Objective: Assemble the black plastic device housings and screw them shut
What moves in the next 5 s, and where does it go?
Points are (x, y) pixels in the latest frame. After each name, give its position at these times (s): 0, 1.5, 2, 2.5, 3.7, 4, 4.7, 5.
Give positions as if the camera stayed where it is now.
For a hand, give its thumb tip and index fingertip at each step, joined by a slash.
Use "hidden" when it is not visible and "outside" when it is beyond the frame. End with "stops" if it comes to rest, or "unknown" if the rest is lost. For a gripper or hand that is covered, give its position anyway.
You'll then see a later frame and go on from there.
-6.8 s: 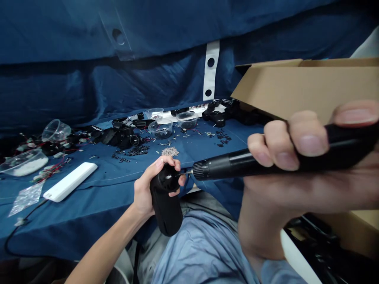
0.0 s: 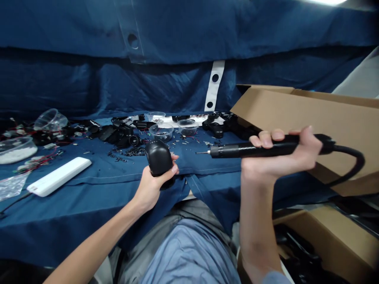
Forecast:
black corded electric screwdriver: (269, 147) (265, 169) (272, 174) (261, 183) (247, 131) (234, 132) (246, 135) (245, 151)
assembled black plastic housing: (160, 162) (160, 171) (163, 168) (163, 167) (166, 162) (167, 164) (163, 163) (159, 165)
left hand: (180, 168)/(177, 159) (177, 167)/(173, 161) (186, 174)/(179, 162) (186, 176)/(180, 165) (182, 174)/(179, 169) (183, 176)/(180, 169) (183, 170)/(179, 163) (179, 165)/(175, 160)
right hand: (307, 129)/(291, 137) (320, 155)/(292, 160) (344, 163)/(312, 166) (312, 172)/(294, 186) (255, 116)/(257, 122) (239, 116)/(241, 122) (263, 118)/(256, 126) (273, 132)/(263, 140)

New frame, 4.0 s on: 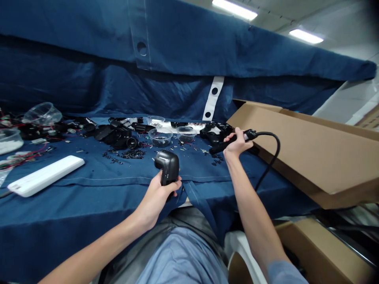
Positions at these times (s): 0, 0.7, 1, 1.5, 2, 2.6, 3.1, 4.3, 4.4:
black corded electric screwdriver: (232, 142) (245, 146) (245, 161) (253, 168) (258, 169) (258, 171) (259, 172) (263, 176) (263, 176)
left hand: (184, 182)/(181, 174) (184, 176)/(179, 168) (181, 170)/(176, 165) (183, 172)/(178, 167) (184, 174)/(177, 167) (189, 178)/(183, 171) (186, 176)/(180, 169) stops
right hand: (238, 128)/(239, 133) (261, 132)/(254, 139) (271, 146)/(262, 152) (287, 152)/(273, 158) (291, 153)/(279, 160) (293, 156)/(280, 162) (293, 155)/(281, 162) (300, 163)/(285, 166) (302, 164)/(286, 166)

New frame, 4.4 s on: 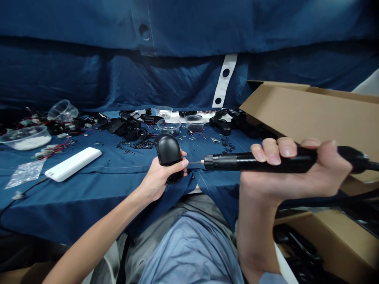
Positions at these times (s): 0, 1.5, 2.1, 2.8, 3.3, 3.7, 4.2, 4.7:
black corded electric screwdriver: (278, 161) (277, 164) (266, 162) (250, 175) (253, 168) (250, 172) (191, 132) (201, 137)
assembled black plastic housing: (169, 156) (174, 156) (175, 155) (177, 162) (170, 152) (167, 154) (136, 161) (136, 163)
left hand: (191, 162)/(186, 156) (192, 181)/(186, 155) (190, 183)/(187, 157) (191, 190)/(192, 162) (185, 179)/(182, 168) (181, 180)/(177, 166) (151, 164)/(149, 155) (151, 162)/(150, 153)
right hand: (329, 146)/(307, 149) (339, 148)/(309, 152) (323, 144)/(296, 151) (322, 157)/(309, 171) (321, 159)/(305, 161) (320, 157)/(292, 160) (192, 114)/(197, 119) (209, 116)/(207, 125)

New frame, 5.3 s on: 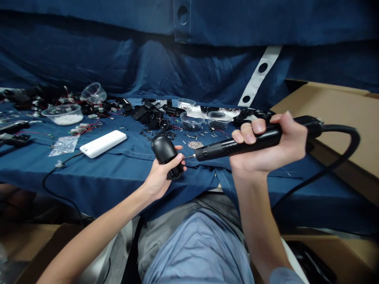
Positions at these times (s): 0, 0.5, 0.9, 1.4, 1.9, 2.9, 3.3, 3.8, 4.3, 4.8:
black corded electric screwdriver: (256, 140) (256, 141) (257, 142) (265, 149) (265, 157) (267, 158) (267, 159) (266, 160) (234, 149) (237, 154)
assembled black plastic housing: (167, 155) (167, 157) (168, 157) (168, 152) (164, 153) (163, 152) (163, 152) (162, 151) (163, 146) (178, 145)
left hand: (185, 156)/(182, 148) (184, 155)/(181, 149) (185, 156)/(181, 150) (193, 178)/(181, 144) (192, 183)/(178, 143) (191, 179)/(177, 144) (191, 178)/(177, 143) (189, 179)/(175, 143) (174, 164)/(174, 140) (184, 155)/(185, 147)
right hand: (287, 113)/(273, 129) (288, 116)/(273, 129) (289, 118)/(274, 131) (298, 124)/(285, 137) (296, 131)/(282, 147) (294, 135)/(285, 149) (295, 136)/(284, 151) (293, 136)/(282, 151) (260, 127)/(249, 140) (275, 135)/(260, 144)

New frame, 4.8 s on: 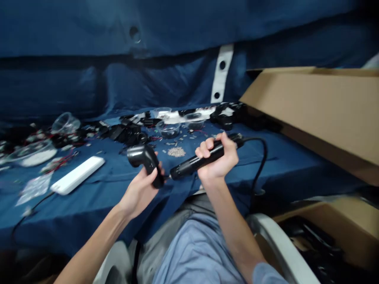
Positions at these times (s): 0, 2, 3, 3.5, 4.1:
black corded electric screwdriver: (206, 156) (237, 169) stops
housing half with motor and red wires: hidden (97, 185) (108, 179) (110, 180) (129, 184)
empty black housing half: hidden (221, 118) (154, 173) (152, 171) (152, 171)
left hand: (155, 171)/(157, 162) (101, 191)/(92, 172) (104, 189)/(102, 179) (108, 187)/(105, 178) (130, 159)/(112, 146)
right hand: (228, 133)/(221, 142) (221, 118)/(232, 114) (156, 178)/(147, 167) (130, 210)/(135, 201) (160, 180)/(160, 175)

